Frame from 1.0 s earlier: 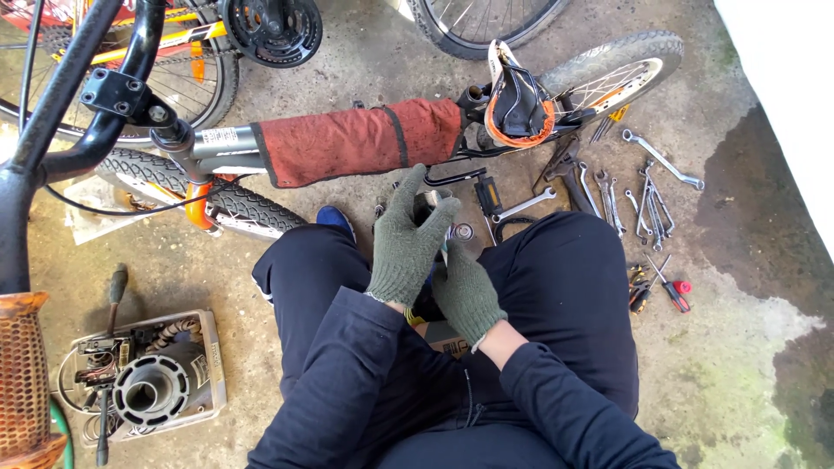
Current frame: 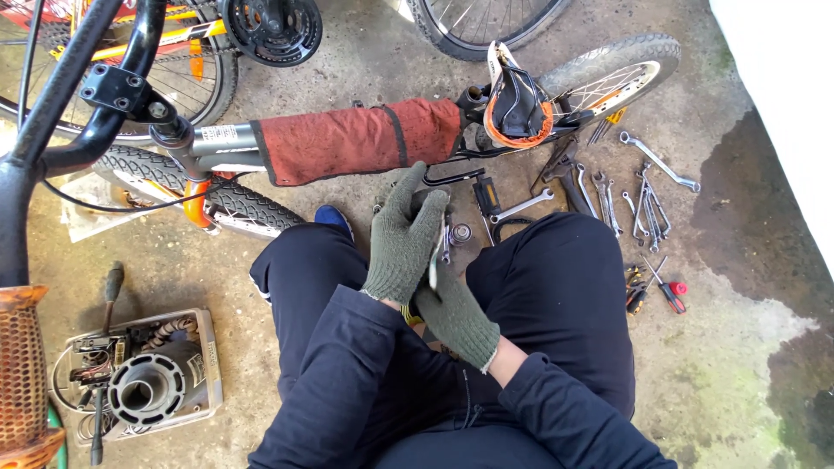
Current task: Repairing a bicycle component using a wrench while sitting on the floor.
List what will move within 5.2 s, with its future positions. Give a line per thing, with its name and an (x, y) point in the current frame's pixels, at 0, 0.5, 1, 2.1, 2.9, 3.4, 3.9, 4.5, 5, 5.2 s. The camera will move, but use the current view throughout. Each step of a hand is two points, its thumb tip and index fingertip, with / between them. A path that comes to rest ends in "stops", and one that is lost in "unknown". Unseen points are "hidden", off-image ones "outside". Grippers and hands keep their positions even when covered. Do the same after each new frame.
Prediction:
slim bent-handled brush tool: (435, 254) (433, 251) (434, 251) (423, 257) (456, 224) (448, 231) (430, 250) (429, 240) (423, 245) (427, 239)
small metal bicycle part: (424, 202) hidden hidden hidden hidden (433, 218) (418, 239) (420, 226) stops
left hand: (436, 200)/(415, 168) (429, 196)/(423, 171) (427, 194)/(426, 174) (403, 178)/(393, 160) (441, 201)/(444, 173) (430, 195)/(433, 182) (392, 194)/(408, 183) (387, 177)/(404, 165) (376, 175)/(396, 162) (382, 175)/(404, 162)
right hand: (424, 293)/(420, 265) (421, 302)/(414, 286) (422, 305)/(415, 292) (423, 303)/(416, 286) (442, 273)/(444, 247) (438, 282)/(441, 257) (426, 299)/(427, 273) (430, 291)/(432, 249) (429, 293)/(430, 255) (431, 286)/(429, 259)

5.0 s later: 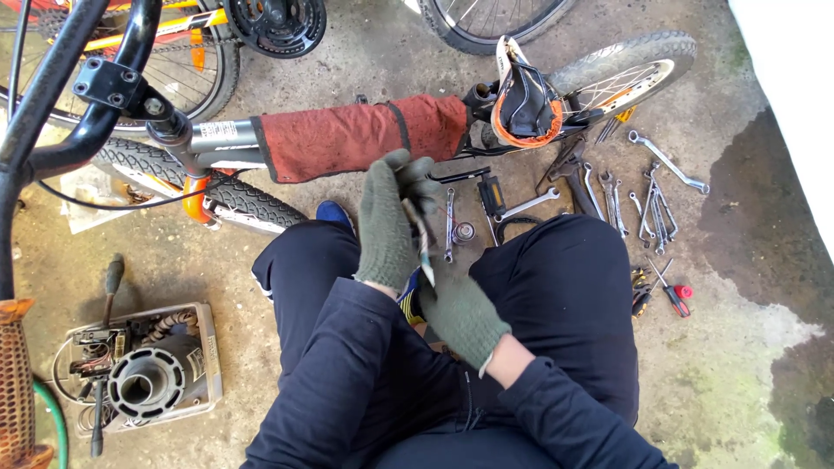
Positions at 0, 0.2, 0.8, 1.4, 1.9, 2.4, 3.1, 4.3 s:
left hand: (377, 170)/(398, 157) (383, 171)/(406, 157) (352, 162)/(387, 147) (358, 162)/(398, 151) (373, 158)/(399, 153) (374, 165)/(397, 156) (381, 166)/(406, 160) (353, 164)/(397, 151)
right hand: (429, 291)/(431, 252) (431, 284)/(429, 257) (423, 293)/(425, 268) (427, 283)/(431, 245) (421, 296)/(425, 270) stops

